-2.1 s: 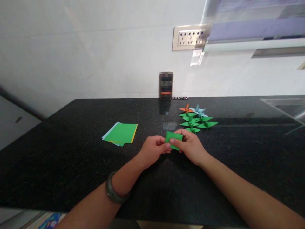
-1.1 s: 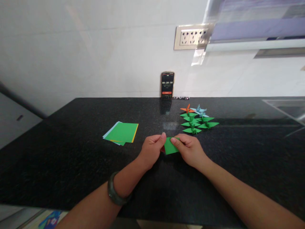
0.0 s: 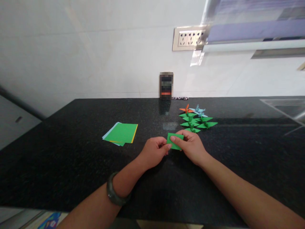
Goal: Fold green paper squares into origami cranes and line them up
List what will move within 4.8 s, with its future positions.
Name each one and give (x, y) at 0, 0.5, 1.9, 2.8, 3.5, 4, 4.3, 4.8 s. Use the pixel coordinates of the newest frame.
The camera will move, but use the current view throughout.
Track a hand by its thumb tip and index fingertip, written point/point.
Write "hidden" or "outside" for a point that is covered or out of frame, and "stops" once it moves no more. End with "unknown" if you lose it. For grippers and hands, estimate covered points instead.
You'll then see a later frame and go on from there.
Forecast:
folded green paper square: (175, 141) (175, 138) (167, 140) (165, 143) stops
left hand: (171, 144)/(167, 151) (172, 143)/(168, 149) (167, 136)/(166, 134) (165, 135)/(165, 139) (164, 134)/(164, 138) (165, 134)/(164, 140) (167, 136)/(166, 141) (169, 138)/(165, 140)
right hand: (171, 137)/(175, 139) (177, 130)/(181, 139) (172, 139)/(169, 137) (171, 144)/(163, 139) (169, 145)/(162, 141) (174, 136)/(172, 140) (166, 145)/(171, 145) (168, 142)/(173, 145)

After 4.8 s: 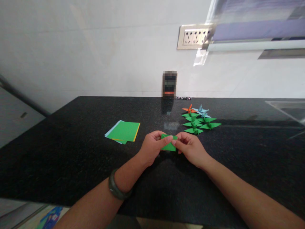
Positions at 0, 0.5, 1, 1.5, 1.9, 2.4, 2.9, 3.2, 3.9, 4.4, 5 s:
folded green paper square: (169, 142) (170, 143) (175, 137) (176, 135) (176, 135) (174, 139) (171, 141) (173, 137) (172, 135) stops
left hand: (172, 137)/(168, 139) (163, 126)/(169, 141) (168, 131)/(171, 135) (170, 134)/(172, 137) (172, 136)/(171, 133) (171, 136)/(173, 138) (171, 135)/(170, 139) (170, 133)/(170, 136) (168, 132)/(170, 135) (175, 141)/(173, 133) (176, 142)/(172, 133)
right hand: (170, 141)/(175, 144) (172, 141)/(176, 144) (176, 134)/(179, 139) (177, 132)/(179, 137) (177, 133)/(178, 137) (173, 137)/(177, 141) (173, 141)/(177, 138) (172, 144)/(169, 140) (174, 139)/(173, 140) (176, 138)/(175, 143) (175, 137)/(175, 142)

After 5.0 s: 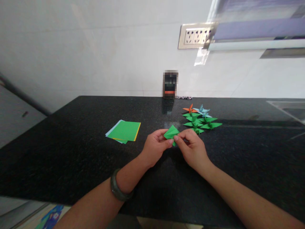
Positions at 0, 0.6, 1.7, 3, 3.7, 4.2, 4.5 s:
left hand: (177, 142)/(173, 133) (177, 144)/(175, 137) (175, 139)/(174, 140) (174, 138)/(173, 142) (173, 139)/(172, 143) stops
right hand: (176, 137)/(176, 142) (176, 137)/(176, 140) (177, 136)/(175, 139) (177, 138)/(177, 142) (176, 136)/(179, 134) (173, 137)/(175, 144) (173, 137)/(175, 144)

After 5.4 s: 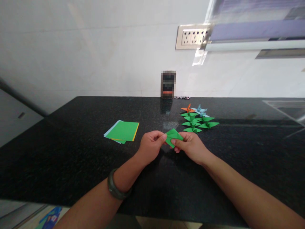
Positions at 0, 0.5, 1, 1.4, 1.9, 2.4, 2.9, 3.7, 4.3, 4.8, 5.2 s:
folded green paper square: (173, 137) (174, 140) (174, 130) (167, 137) (167, 138) (168, 142) stops
left hand: (168, 135)/(168, 140) (169, 138)/(168, 143) (165, 130)/(163, 136) (168, 133)/(171, 136) (168, 134)/(167, 134) (168, 135)/(171, 136) (168, 137)/(171, 137) (170, 136)/(170, 139) (168, 135)/(169, 137) (171, 139)/(168, 141) (161, 126)/(167, 139)
right hand: (169, 141)/(172, 145) (171, 139)/(172, 143) (179, 135)/(173, 131) (170, 147)/(166, 137) (173, 137)/(174, 139) (175, 141)/(166, 136) (175, 144)/(165, 142) (173, 142)/(168, 146) (169, 142)/(173, 144) (169, 142)/(175, 148) (170, 142)/(174, 148)

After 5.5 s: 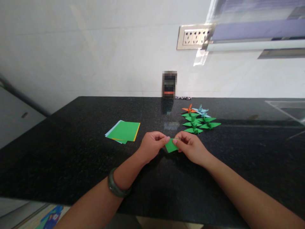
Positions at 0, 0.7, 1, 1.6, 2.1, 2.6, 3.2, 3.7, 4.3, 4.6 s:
folded green paper square: (171, 144) (169, 135) (169, 135) (173, 135) (173, 135) (175, 139) (171, 140) stops
left hand: (172, 138)/(169, 142) (168, 134)/(168, 137) (167, 134)/(168, 137) (171, 140)/(175, 138) (173, 142)/(175, 137) (173, 143)/(175, 140) (173, 139)/(172, 138) (169, 137)/(171, 138) (168, 136)/(171, 140) (168, 136)/(171, 137)
right hand: (173, 140)/(176, 144) (174, 144)/(172, 134) (175, 143)/(171, 139) (177, 137)/(176, 139) (176, 137)/(176, 140) (173, 138)/(174, 131) (168, 144)/(174, 145) stops

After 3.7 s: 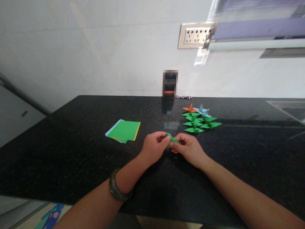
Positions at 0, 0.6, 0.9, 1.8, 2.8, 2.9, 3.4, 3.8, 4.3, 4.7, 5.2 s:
left hand: (170, 137)/(172, 138) (168, 136)/(172, 140) (169, 136)/(172, 137) (172, 138)/(172, 139) (170, 136)/(169, 140) (170, 135)/(169, 140) (171, 135)/(169, 140) (170, 135)/(169, 140) (171, 137)/(170, 140) (172, 139)/(171, 140) (173, 139)/(169, 144)
right hand: (168, 144)/(174, 146) (169, 143)/(173, 145) (168, 144)/(174, 146) (169, 145)/(174, 149) (168, 148)/(170, 148) (166, 150)/(170, 148) (168, 147)/(173, 150) (166, 147)/(171, 150) (168, 147)/(171, 151) (168, 147)/(170, 152) (169, 148)/(171, 154)

